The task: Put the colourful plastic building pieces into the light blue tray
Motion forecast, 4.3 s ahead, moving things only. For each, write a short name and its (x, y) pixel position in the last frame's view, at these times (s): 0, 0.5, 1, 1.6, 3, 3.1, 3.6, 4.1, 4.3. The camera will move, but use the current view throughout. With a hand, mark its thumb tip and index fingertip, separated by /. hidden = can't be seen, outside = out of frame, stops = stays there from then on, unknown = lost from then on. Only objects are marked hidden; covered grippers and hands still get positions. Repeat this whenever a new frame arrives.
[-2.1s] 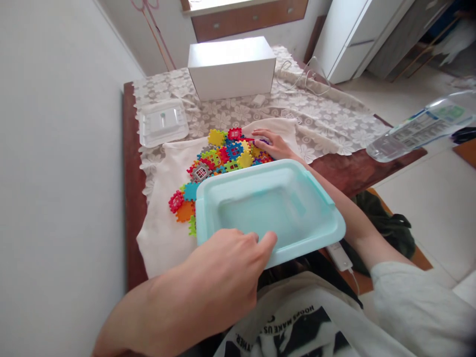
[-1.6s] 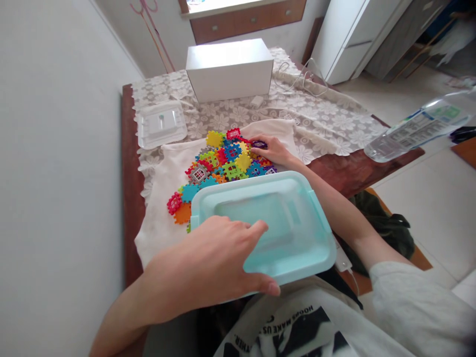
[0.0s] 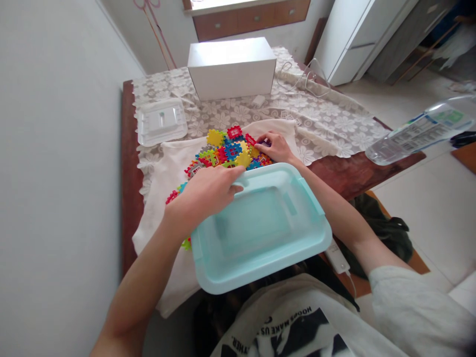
light blue plastic tray: (260, 225) (267, 217) (268, 220) (266, 217) stops
purple heart-window building piece: (265, 143) (268, 143) (277, 165) (257, 213) stops
red window building piece: (251, 141) (251, 141) (251, 141) (253, 147) (237, 206) stops
red window building piece: hidden hidden hidden hidden (250, 144) (252, 145) (269, 132) (261, 199) (261, 199)
left hand: (238, 188)/(236, 183) (240, 187)/(242, 179) stops
right hand: (255, 146)/(256, 144) (264, 129)/(267, 133) (297, 135)/(275, 136) (250, 157)/(248, 149) (249, 148)/(253, 147) (253, 143)/(256, 144) (271, 127)/(264, 133) (268, 136)/(256, 156) (248, 150)/(245, 144)

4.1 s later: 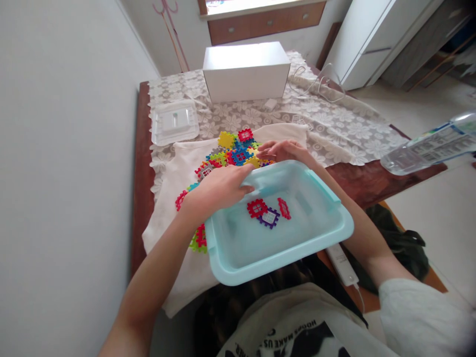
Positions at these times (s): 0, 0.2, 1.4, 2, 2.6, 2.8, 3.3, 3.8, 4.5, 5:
yellow square building piece: (269, 155) (269, 154) (275, 148) (282, 200) stops
yellow square building piece: hidden hidden hidden hidden (272, 154) (272, 154) (276, 152) (277, 152) (278, 146) (292, 162)
right hand: (284, 141)/(268, 160) (260, 153)/(256, 147) (276, 136)/(279, 137) (275, 138)/(269, 149) (259, 162)/(259, 156) (261, 158)/(259, 149) (267, 155)/(262, 149) (268, 146)/(269, 147) (276, 135)/(279, 134) (287, 149)/(286, 148)

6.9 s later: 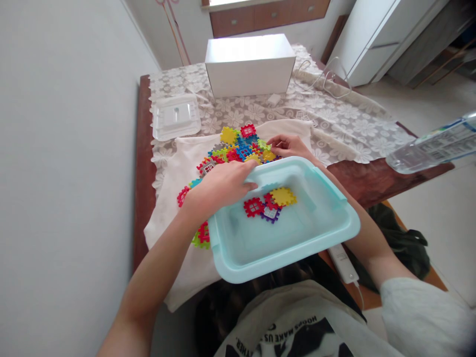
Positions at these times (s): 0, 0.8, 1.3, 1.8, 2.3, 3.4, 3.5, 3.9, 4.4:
yellow square building piece: (271, 154) (282, 134) (289, 172) (277, 195) stops
lime green building piece: (263, 145) (263, 145) (263, 145) (263, 145) (266, 148) (289, 198) stops
grey window building piece: hidden hidden hidden hidden hidden hidden hidden (270, 152) (269, 140)
right hand: (269, 152)/(266, 146) (283, 123)/(277, 119) (283, 151)/(277, 148) (266, 159)/(264, 144) (266, 152)/(264, 148) (265, 145)/(265, 141) (261, 154)/(261, 143) (262, 155)/(264, 150) (271, 138)/(276, 136)

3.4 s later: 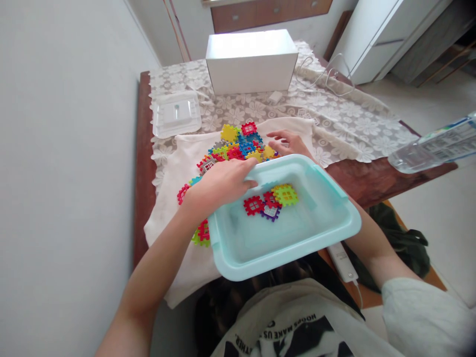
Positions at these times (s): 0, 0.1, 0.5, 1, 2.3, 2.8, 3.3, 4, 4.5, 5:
light blue plastic tray: (281, 216) (281, 216) (282, 217) (281, 216) (281, 216) (281, 216) (280, 219) (273, 221) (275, 219) (276, 219)
grey window building piece: hidden hidden (270, 151) (269, 139) (289, 191) stops
teal square building piece: hidden hidden hidden hidden hidden (263, 149) (266, 146) (288, 225) stops
right hand: (265, 143)/(265, 140) (261, 153)/(262, 141) (262, 154)/(265, 149) (272, 136)/(276, 134) unknown

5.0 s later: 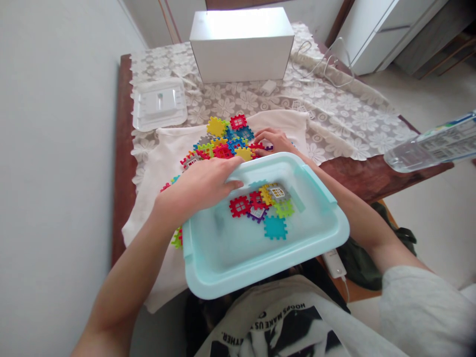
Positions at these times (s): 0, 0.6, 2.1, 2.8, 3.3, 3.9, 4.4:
light blue plastic tray: (263, 223) (264, 223) (270, 222) (269, 220) (273, 219) (270, 219) (267, 220)
red window building piece: (257, 148) (284, 118) (244, 204) stops
purple window building piece: (267, 147) (267, 147) (287, 137) (273, 191) stops
yellow and blue building pieces: hidden hidden (254, 153) (254, 153) (257, 149) (284, 133) (274, 180)
right hand: (253, 153)/(254, 147) (286, 112)/(275, 118) (292, 117)/(286, 125) (252, 150)/(252, 138) (251, 155)/(257, 148) (284, 124)/(275, 134) (267, 128)/(260, 137)

